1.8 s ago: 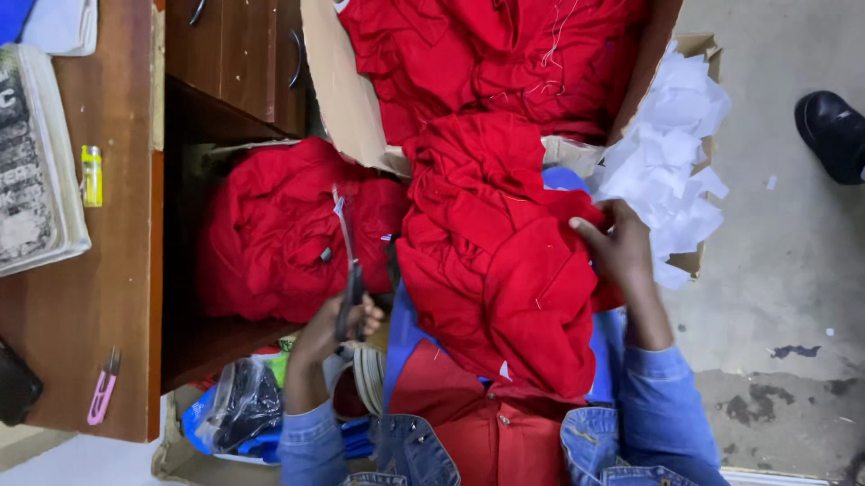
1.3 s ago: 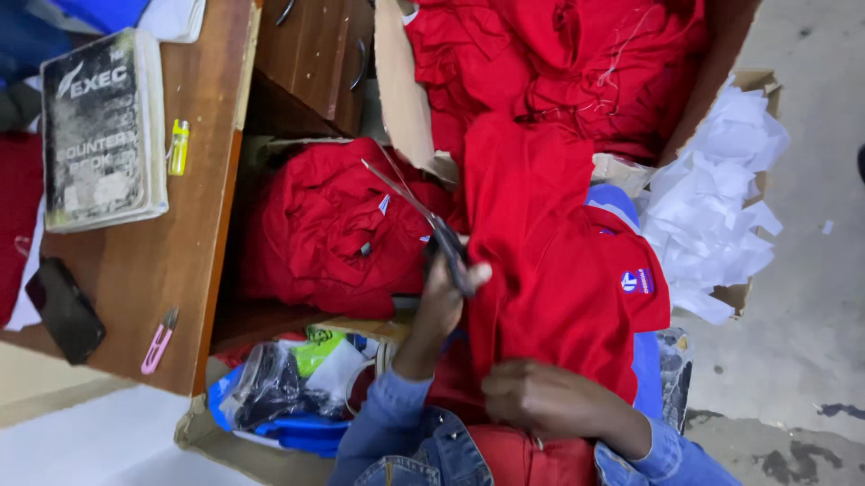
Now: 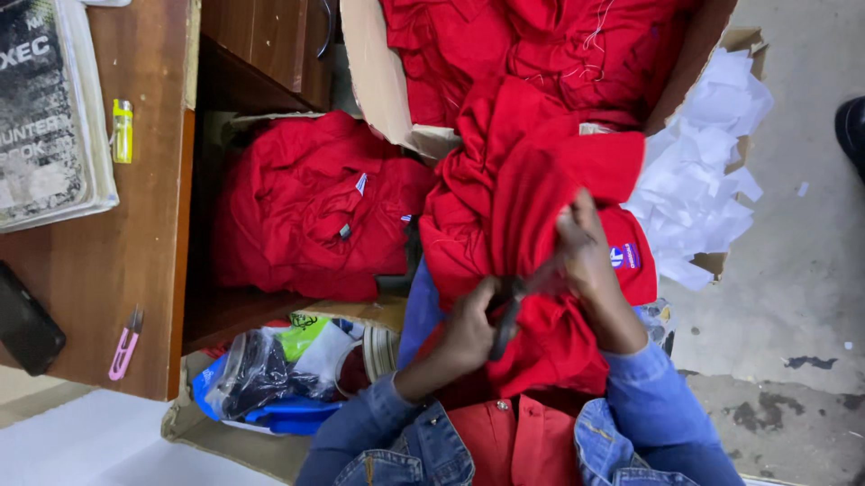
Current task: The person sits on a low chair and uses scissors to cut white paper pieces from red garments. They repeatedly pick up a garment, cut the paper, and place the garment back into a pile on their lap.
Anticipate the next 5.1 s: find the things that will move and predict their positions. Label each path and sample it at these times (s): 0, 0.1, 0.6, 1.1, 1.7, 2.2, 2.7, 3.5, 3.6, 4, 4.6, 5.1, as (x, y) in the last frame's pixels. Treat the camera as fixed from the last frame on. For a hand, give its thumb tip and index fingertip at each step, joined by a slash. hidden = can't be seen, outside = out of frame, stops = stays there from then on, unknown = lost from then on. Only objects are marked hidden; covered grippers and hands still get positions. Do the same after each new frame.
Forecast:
large black-handled scissors: (524, 286) (447, 231) (422, 111) (464, 218) (477, 248) (503, 348) (498, 371) (480, 363) (479, 361) (475, 353) (458, 368) (456, 321)
red polo shirt with logo: (543, 216) (536, 237) (541, 216) (527, 194) stops
left hand: (517, 321)/(507, 288) (498, 283)/(487, 258) (478, 154)/(459, 138) (515, 267)/(494, 247) (482, 293)/(464, 285) (495, 415)/(498, 396) (497, 429)/(503, 415) (513, 392)/(507, 385) (514, 395)/(508, 387) (514, 400)/(506, 368) (507, 385)/(495, 368) (499, 385)/(488, 365)
right hand: (566, 218)/(574, 197) (554, 217)/(547, 195) (592, 247)/(592, 253) (558, 213)/(586, 190) (586, 330)/(566, 317) (529, 422)/(527, 424) (537, 426)/(527, 425) (525, 391)/(533, 373) (527, 391)/(531, 388) (520, 398)/(523, 397) (524, 395)/(524, 386) (526, 395)/(522, 382)

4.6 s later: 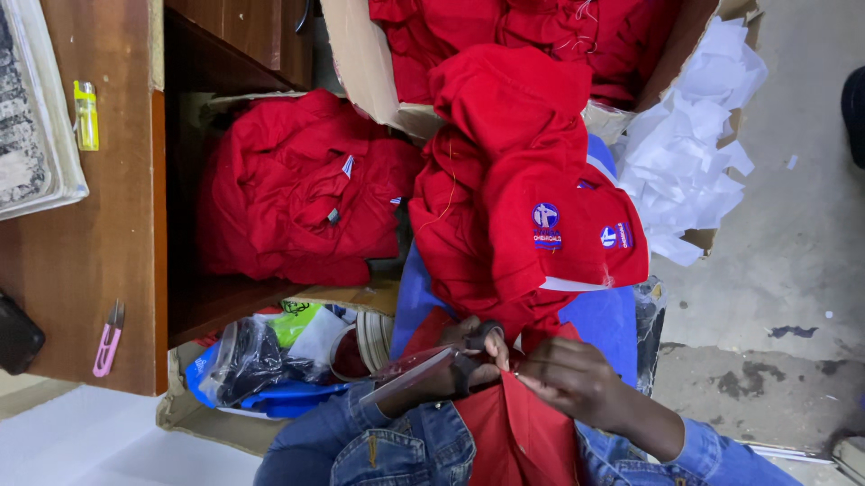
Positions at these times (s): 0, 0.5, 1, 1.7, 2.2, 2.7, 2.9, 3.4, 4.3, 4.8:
large black-handled scissors: (453, 354) (449, 307) (500, 228) (495, 241) (424, 175) (388, 153) (381, 176) (430, 218) (463, 324) (492, 300)
red polo shirt with logo: (527, 175) (527, 175) (519, 162) (517, 174) (510, 164) (503, 116) (496, 120) (502, 131) (504, 162) (493, 170)
white backing paper: (572, 285) (572, 285) (548, 289) (591, 251) (529, 288) (506, 209) (487, 218) (513, 221) (567, 188) (563, 205)
left hand: (503, 369)/(490, 352) (494, 370)/(482, 351) (531, 268)/(488, 225) (509, 283)/(498, 261) (477, 205)/(464, 192) (431, 206)/(438, 189) (456, 231)/(437, 196) (482, 263)/(467, 243) (451, 367)/(446, 360) (487, 350)/(467, 335)
right hand: (520, 379)/(519, 370) (521, 379)/(518, 366) (567, 219)/(567, 220) (590, 241)/(571, 225) (541, 286)/(526, 297) (514, 225)/(529, 213) (542, 236)/(590, 207) (503, 259)/(511, 267) (567, 220)/(560, 202) (543, 253)/(545, 281)

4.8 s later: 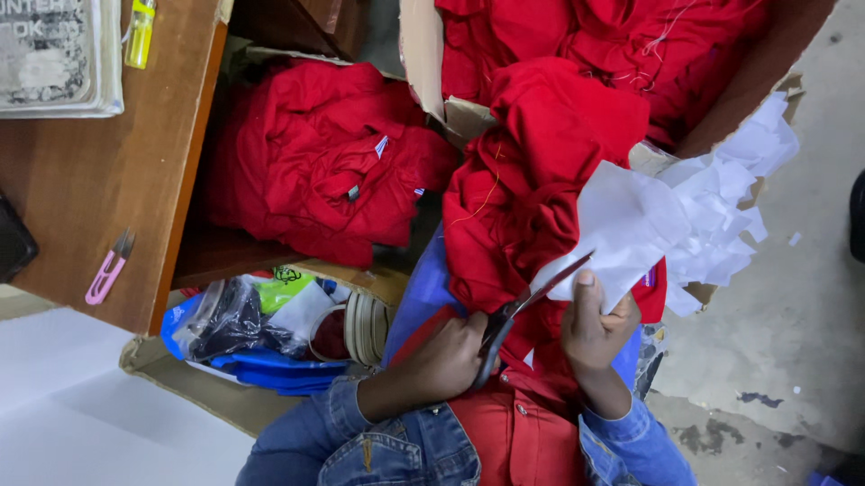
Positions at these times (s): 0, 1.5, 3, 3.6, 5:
large black-handled scissors: (514, 311) (484, 309) (481, 309) (485, 332) (479, 312)
red polo shirt with logo: (551, 182) (559, 184) (556, 179) (573, 183) (556, 178)
white backing paper: (615, 232) (600, 274) (571, 300) (623, 302) (539, 311)
left hand: (499, 359)/(482, 340) (431, 332)/(434, 321) (435, 336)/(437, 321) (451, 364)/(446, 342) (447, 350)/(446, 333)
right hand: (589, 275)/(582, 303) (602, 278)/(611, 278) (571, 311)/(576, 289) (621, 305)/(623, 301) (533, 306)/(550, 322)

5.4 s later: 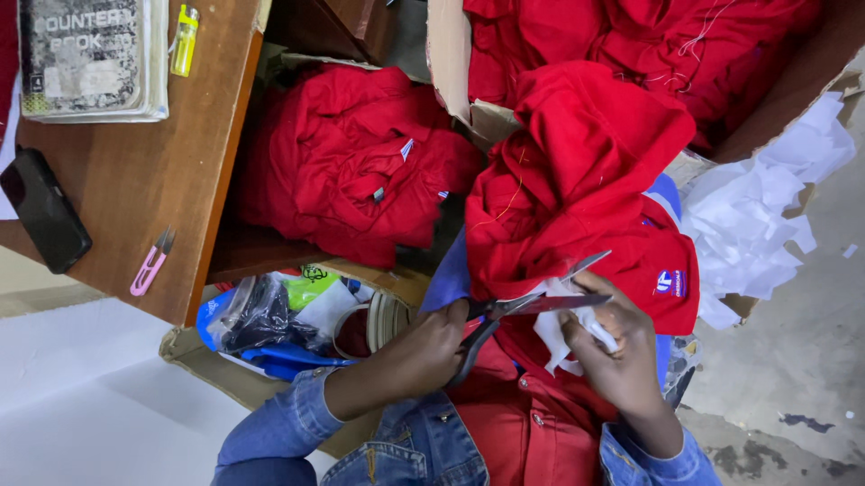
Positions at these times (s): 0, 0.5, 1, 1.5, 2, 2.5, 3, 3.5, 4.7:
large black-handled scissors: (503, 309) (519, 261) (487, 202) (492, 230) (522, 193) (520, 326) (512, 306) (530, 299) (516, 182)
red polo shirt with logo: (584, 182) (582, 187) (600, 189) (590, 200) (583, 188) (602, 175) (598, 180) (566, 177) (604, 160)
white backing paper: (568, 321) (556, 313) (586, 330) (616, 347) (587, 339) (605, 254) (599, 249) (574, 276) (759, 213)
left hand: (469, 345)/(465, 332) (532, 333)/(511, 294) (533, 263)/(518, 256) (542, 299)/(529, 285) (559, 251)/(545, 242) (491, 368)/(482, 358) (484, 353)/(479, 345) (503, 346)/(493, 329) (523, 187)/(511, 159)
right hand: (570, 315)/(571, 330) (550, 296)/(563, 298) (598, 332)/(623, 328) (631, 332)/(623, 355) (611, 326)/(596, 305) (633, 229)/(615, 246) (619, 226)/(615, 234) (587, 275)/(589, 269) (737, 205)/(778, 207)

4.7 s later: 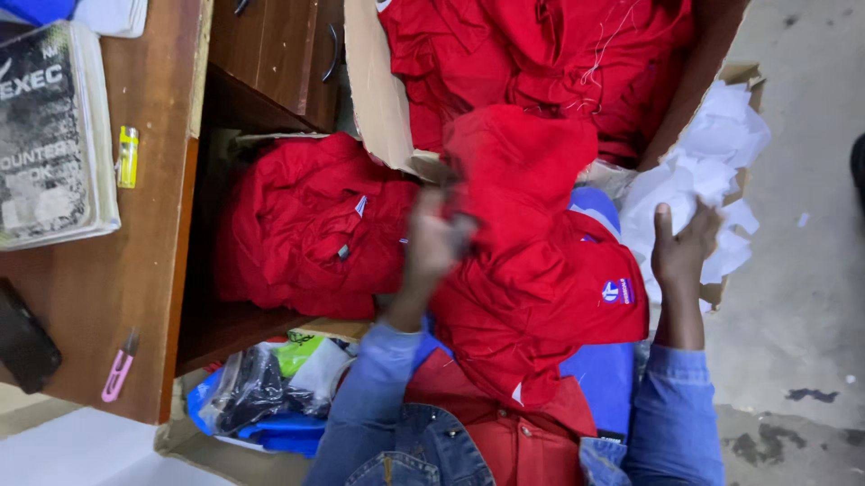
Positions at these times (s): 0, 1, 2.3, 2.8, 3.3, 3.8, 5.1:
large black-handled scissors: (457, 223) (275, 207) (415, 281) (425, 245) (399, 296) (389, 256) (473, 351)
red polo shirt with logo: (516, 196) (332, 192) (316, 224) stops
red polo shirt with logo: (568, 297) (469, 257) (514, 274) (496, 255) (457, 227) (477, 221) (484, 253)
white backing paper: hidden hidden (481, 353) (507, 314) (510, 285) (505, 290) (558, 242)
left hand: (464, 226)/(448, 203) (296, 235)/(265, 231) (477, 333)/(462, 302) (476, 311)/(471, 272) (467, 317)/(449, 312) (459, 306)/(437, 277) (467, 388)/(457, 387)
right hand: (660, 206)/(699, 200) (502, 242)/(514, 224) (500, 341)/(486, 322) (515, 307)/(518, 300) (549, 280)/(533, 282) (512, 319)/(518, 294) (575, 232)/(563, 239)

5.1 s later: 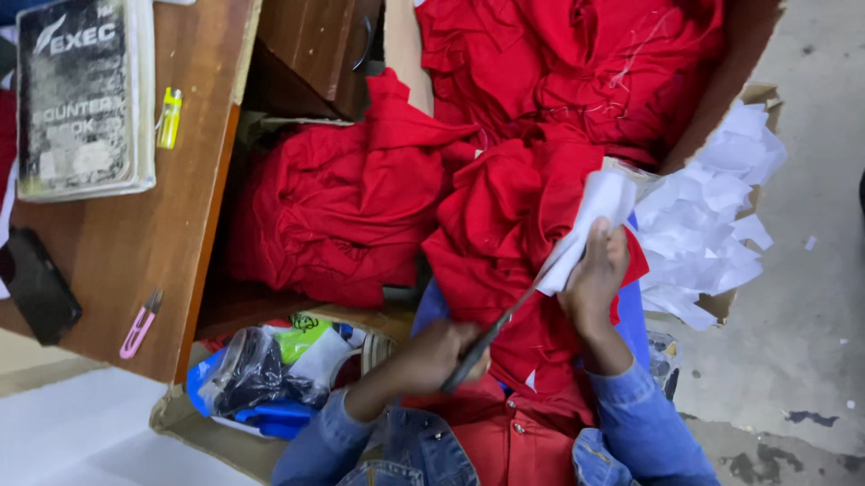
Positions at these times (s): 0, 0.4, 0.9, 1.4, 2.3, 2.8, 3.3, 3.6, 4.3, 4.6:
large black-handled scissors: (496, 327) (490, 340) (502, 321) (512, 310) (448, 195) (446, 173) (474, 259) (447, 255) (456, 243) (457, 246)
red polo shirt with logo: (516, 229) (513, 232) (504, 219) (494, 218) (518, 261) (551, 232) (523, 206) (523, 217) (515, 217) (521, 222)
white backing paper: (588, 227) (583, 219) (559, 246) (551, 259) (525, 247) (532, 245) (547, 252) (541, 271) (536, 257) (541, 266)
white paper offcut: hidden hidden hidden hidden (640, 244) (707, 235) hidden hidden hidden hidden
left hand: (488, 361)/(476, 360) (464, 392)/(453, 388) (496, 375)/(479, 362) (508, 366)/(486, 348) (473, 247)/(454, 216) (493, 213)/(478, 203) (521, 287)/(502, 270) (492, 286)/(478, 271) (495, 298)/(478, 275) (500, 300)/(487, 280)
right hand: (606, 218)/(593, 225) (604, 203)/(585, 222) (578, 250)/(567, 256) (562, 279)/(551, 271) (649, 245)/(645, 251) (700, 233)/(704, 241) (575, 226)/(608, 214) (489, 307)/(501, 292) (514, 284)/(514, 294) (507, 295)/(505, 308)

